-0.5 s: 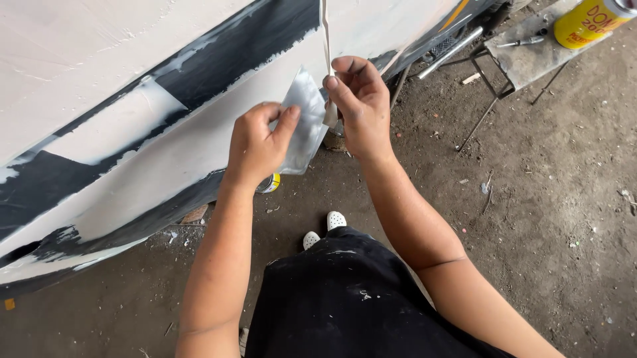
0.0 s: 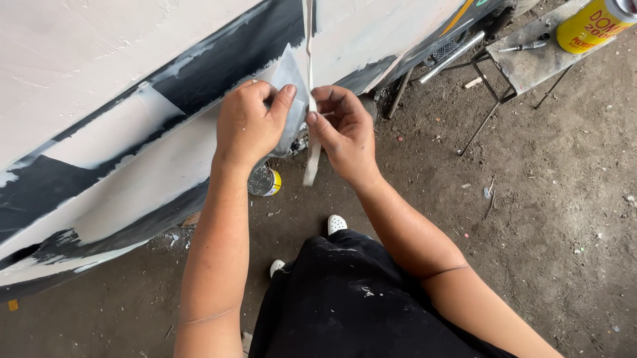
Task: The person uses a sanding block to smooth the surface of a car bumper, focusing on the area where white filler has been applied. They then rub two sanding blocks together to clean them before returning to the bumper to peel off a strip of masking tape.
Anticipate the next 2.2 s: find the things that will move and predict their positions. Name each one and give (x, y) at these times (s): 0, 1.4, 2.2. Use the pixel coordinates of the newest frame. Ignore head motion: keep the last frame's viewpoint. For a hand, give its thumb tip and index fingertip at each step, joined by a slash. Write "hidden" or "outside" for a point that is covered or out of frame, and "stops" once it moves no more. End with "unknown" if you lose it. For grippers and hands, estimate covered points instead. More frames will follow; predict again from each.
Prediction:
grey sandpaper sheet: (288, 97) (322, 87) (322, 104)
left hand: (295, 87)/(276, 107) (308, 84)/(300, 99) (308, 94)/(298, 110)
right hand: (310, 116)/(316, 94) (302, 140)/(312, 120) (343, 59)/(346, 49)

